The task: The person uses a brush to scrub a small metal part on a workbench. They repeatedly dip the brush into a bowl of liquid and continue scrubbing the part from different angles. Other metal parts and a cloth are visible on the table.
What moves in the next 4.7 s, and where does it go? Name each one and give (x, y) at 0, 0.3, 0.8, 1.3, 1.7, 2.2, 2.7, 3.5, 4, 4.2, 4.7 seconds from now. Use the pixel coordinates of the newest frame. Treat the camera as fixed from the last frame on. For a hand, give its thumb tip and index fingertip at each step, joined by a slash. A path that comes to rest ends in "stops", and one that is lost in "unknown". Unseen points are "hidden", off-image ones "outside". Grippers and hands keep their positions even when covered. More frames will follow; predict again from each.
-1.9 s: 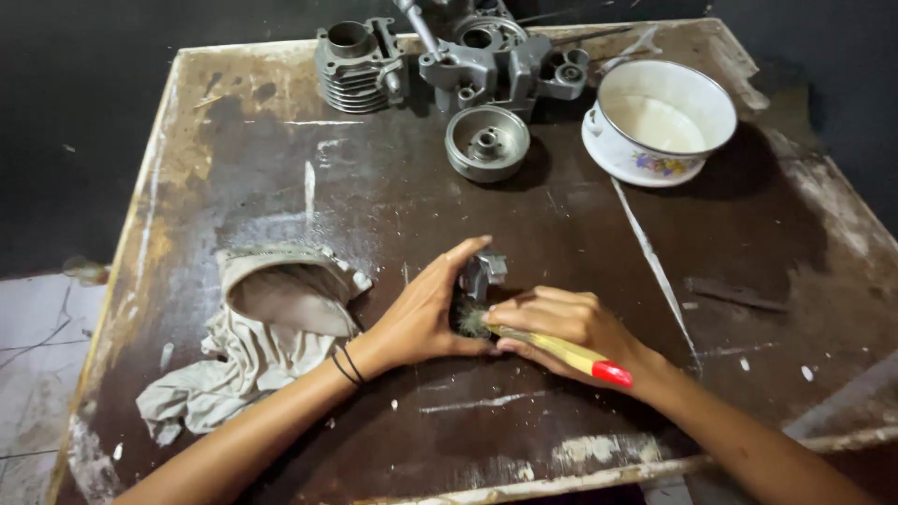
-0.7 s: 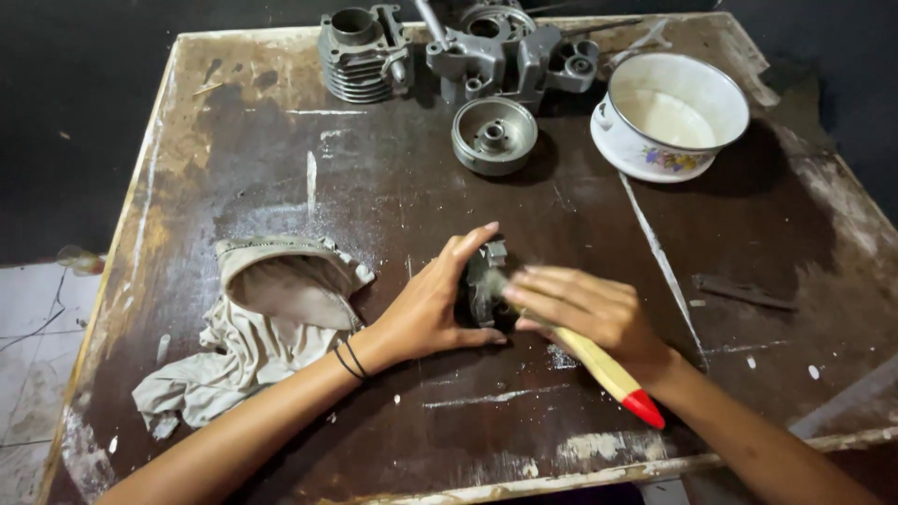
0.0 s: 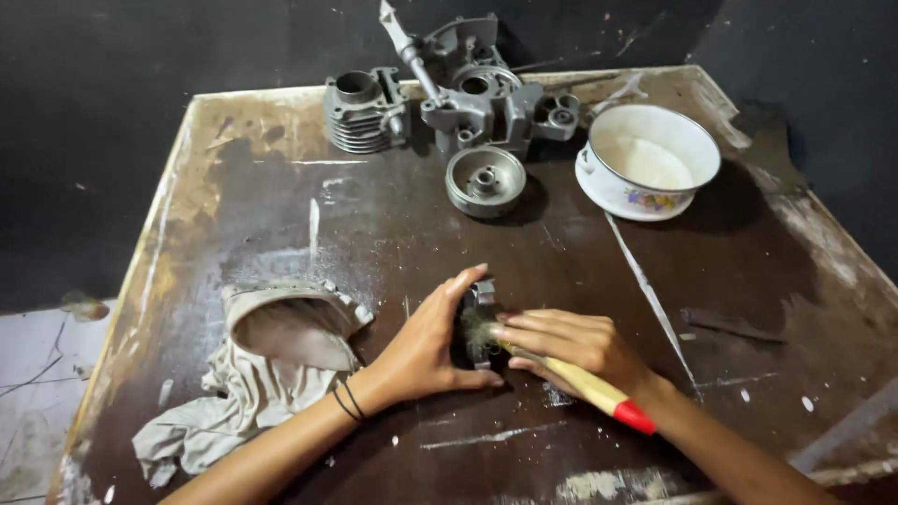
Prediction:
wooden paintbrush with red tip: (564, 370) (553, 381) (564, 368) (554, 372) (565, 356) (578, 342) (577, 345) (575, 345) (577, 343) (582, 318) (576, 314)
small curved metal part: (477, 320) (473, 318) (472, 318) (468, 309) (484, 306) (480, 318) (477, 321) (476, 317) (476, 309) (475, 311) (483, 291)
left hand: (495, 381)/(481, 263) (490, 375)/(476, 263) (495, 381)/(471, 263) (495, 380)/(464, 253) (502, 388)/(482, 256) (498, 392)/(479, 257) (492, 387)/(476, 258) (495, 379)/(471, 253) (498, 381)/(473, 251) (501, 381)/(474, 251) (476, 360)/(475, 252)
right hand: (513, 362)/(500, 330) (515, 384)/(493, 356) (523, 368)/(514, 329) (518, 373)/(494, 336) (529, 337)/(512, 307) (541, 344)/(510, 341) (532, 340)/(510, 347) (535, 336)/(514, 339) (540, 325)/(521, 309) (549, 301)/(530, 285) (543, 294)/(527, 278)

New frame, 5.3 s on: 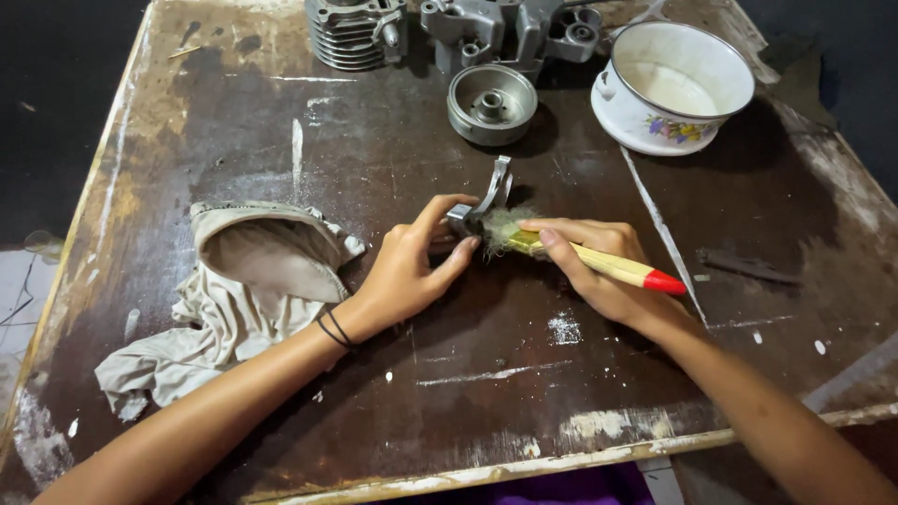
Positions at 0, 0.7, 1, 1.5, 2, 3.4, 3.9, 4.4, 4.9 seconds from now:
wooden paintbrush with red tip: (584, 257) (611, 232) (612, 242) (593, 270) (598, 241) (736, 38) (676, 75) (676, 102) (683, 143)
small curved metal part: (485, 206) (510, 212) (512, 212) (503, 215) stops
white floral enamel pot: (675, 87) (675, 87) (675, 87) (675, 87) (675, 87) (675, 87) (651, 93) (651, 107) (647, 138)
left hand: (474, 246)/(474, 199) (479, 257)/(472, 217) (480, 265)/(480, 237) (476, 263)/(467, 240) (475, 265)/(464, 241) (474, 269)/(456, 246) (475, 272)/(459, 249) (477, 271)/(459, 243) (479, 274)/(465, 250)
right hand: (545, 235)/(531, 223) (575, 220)/(542, 231) (571, 231)/(540, 238) (558, 242)/(547, 237) (564, 222)/(551, 216) (700, 11)/(703, 28) (644, 84)/(657, 81) (637, 121)/(645, 118) (647, 137)/(648, 136)

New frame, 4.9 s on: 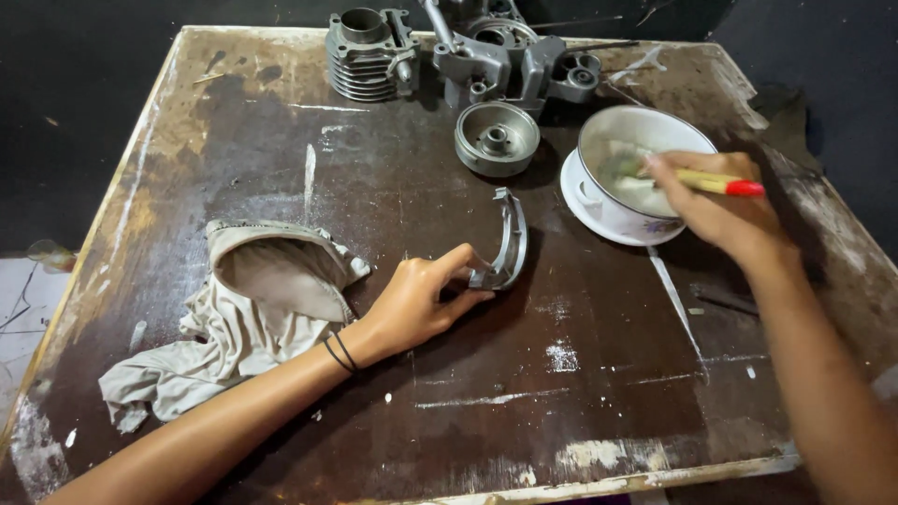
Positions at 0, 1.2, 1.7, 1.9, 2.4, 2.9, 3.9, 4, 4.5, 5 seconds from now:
wooden paintbrush with red tip: (685, 177) (744, 178) (724, 198) (714, 200) (640, 266) (607, 265) (616, 249) (614, 263) (619, 258) (609, 270)
left hand: (487, 296)/(474, 273) (490, 295)/(472, 273) (493, 295)/(476, 273) (492, 295)/(476, 271) (490, 293)/(473, 268) (476, 295)/(471, 269) (491, 296)/(490, 266) (488, 296)/(485, 262) (485, 265)/(490, 223) (495, 281)/(494, 255)
right hand: (650, 170)/(651, 169) (727, 145)/(715, 131) (684, 178)/(674, 172) (675, 178)/(665, 173) (600, 249)/(580, 234) (566, 264)/(538, 267) (580, 246)/(561, 248) (581, 244)/(566, 235) (578, 249)/(556, 259) (580, 252)/(569, 236)

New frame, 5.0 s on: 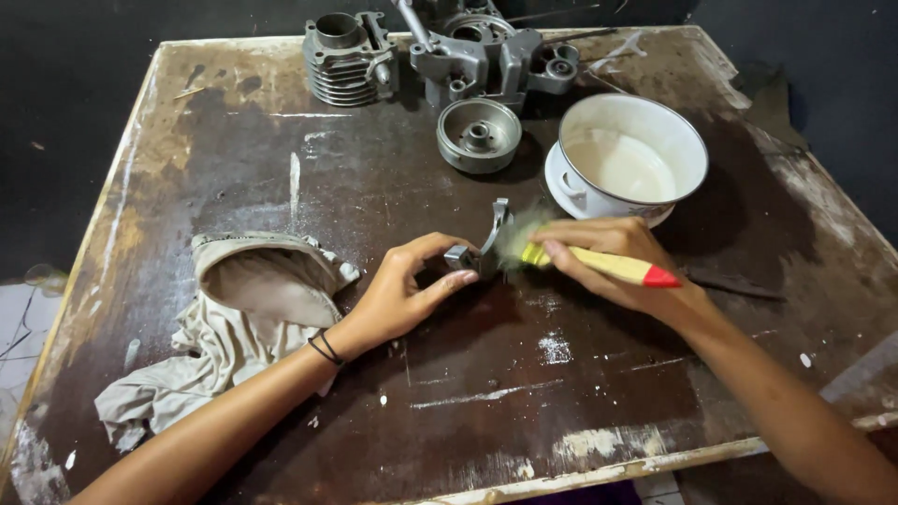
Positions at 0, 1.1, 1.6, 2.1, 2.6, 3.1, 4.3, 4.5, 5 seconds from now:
wooden paintbrush with red tip: (586, 260) (596, 233) (599, 255) (594, 235) (580, 262) (571, 275) (577, 268) (575, 252) (584, 250)
left hand: (473, 276)/(471, 252) (469, 279)/(471, 260) (466, 279)/(469, 259) (472, 287)/(474, 260) (461, 296)/(467, 260) stops
right hand: (556, 243)/(546, 228) (561, 236)/(543, 243) (557, 248)/(539, 253) (556, 227)/(535, 239) (530, 262)/(507, 260) (539, 255)/(525, 243) (536, 249)/(524, 244) (539, 241)/(521, 244) (547, 250)/(522, 252)

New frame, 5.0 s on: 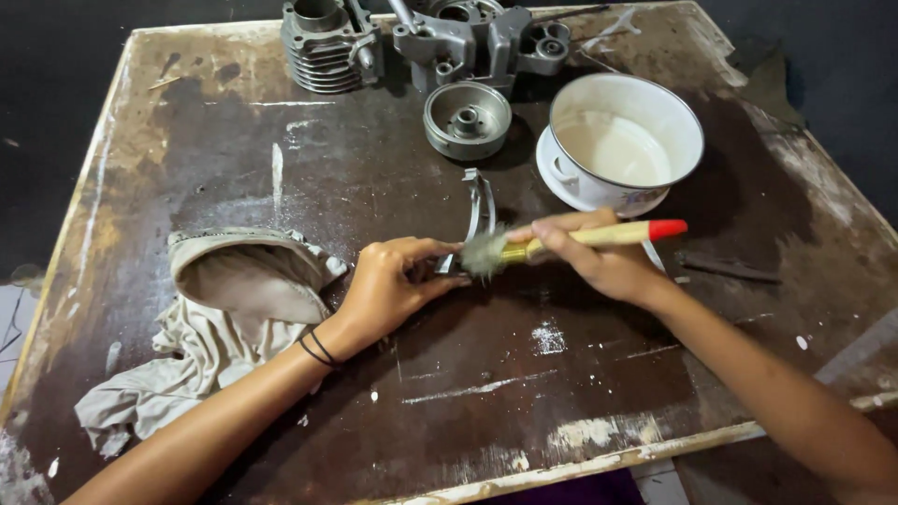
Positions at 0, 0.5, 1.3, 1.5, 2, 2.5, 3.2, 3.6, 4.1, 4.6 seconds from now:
wooden paintbrush with red tip: (575, 240) (569, 265) (566, 241) (562, 243) (558, 258) (565, 253) (570, 255) (570, 246) (565, 287) (571, 242)
small curved metal part: (478, 226) (475, 230) (471, 226) (475, 225) (470, 225) (468, 236) (463, 246) (468, 246) stops
left hand: (456, 284)/(457, 249) (459, 283)/(454, 246) (459, 281)/(454, 245) (448, 284)/(461, 247) (457, 280)/(452, 245) (461, 272)/(452, 243) (445, 254)/(443, 234) (456, 268)/(447, 247) stops
right hand: (538, 241)/(513, 244) (535, 250)/(517, 237) (538, 227)/(521, 221) (527, 245)/(500, 252) (532, 242)/(521, 225) (535, 244)/(526, 222) (538, 243)/(530, 233) (528, 249)/(510, 249) (517, 285)/(510, 273) (531, 242)/(515, 241)

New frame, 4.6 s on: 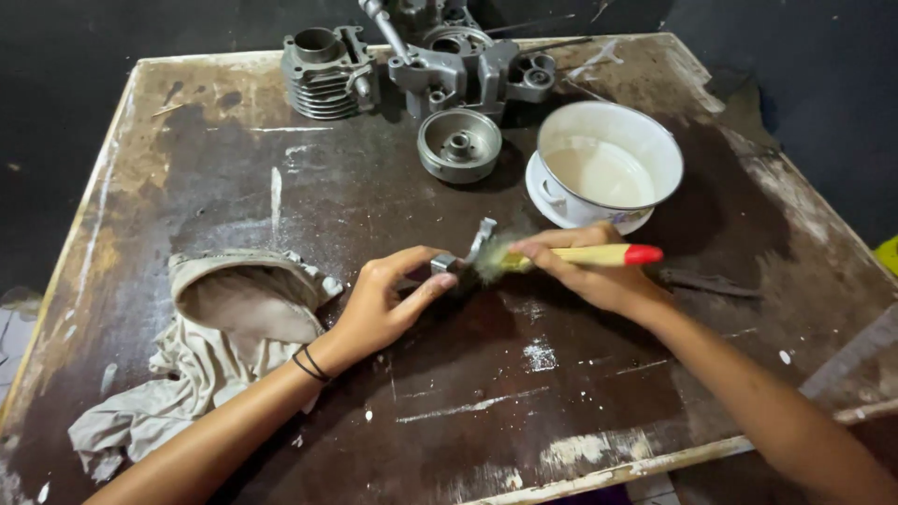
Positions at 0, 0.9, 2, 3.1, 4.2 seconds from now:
wooden paintbrush with red tip: (567, 257) (627, 198) (658, 155) (567, 242) (589, 220)
right hand: (528, 257)/(513, 256) (595, 185)/(603, 177) (634, 177)/(627, 163) (543, 254)/(542, 245) (581, 213)/(575, 213)

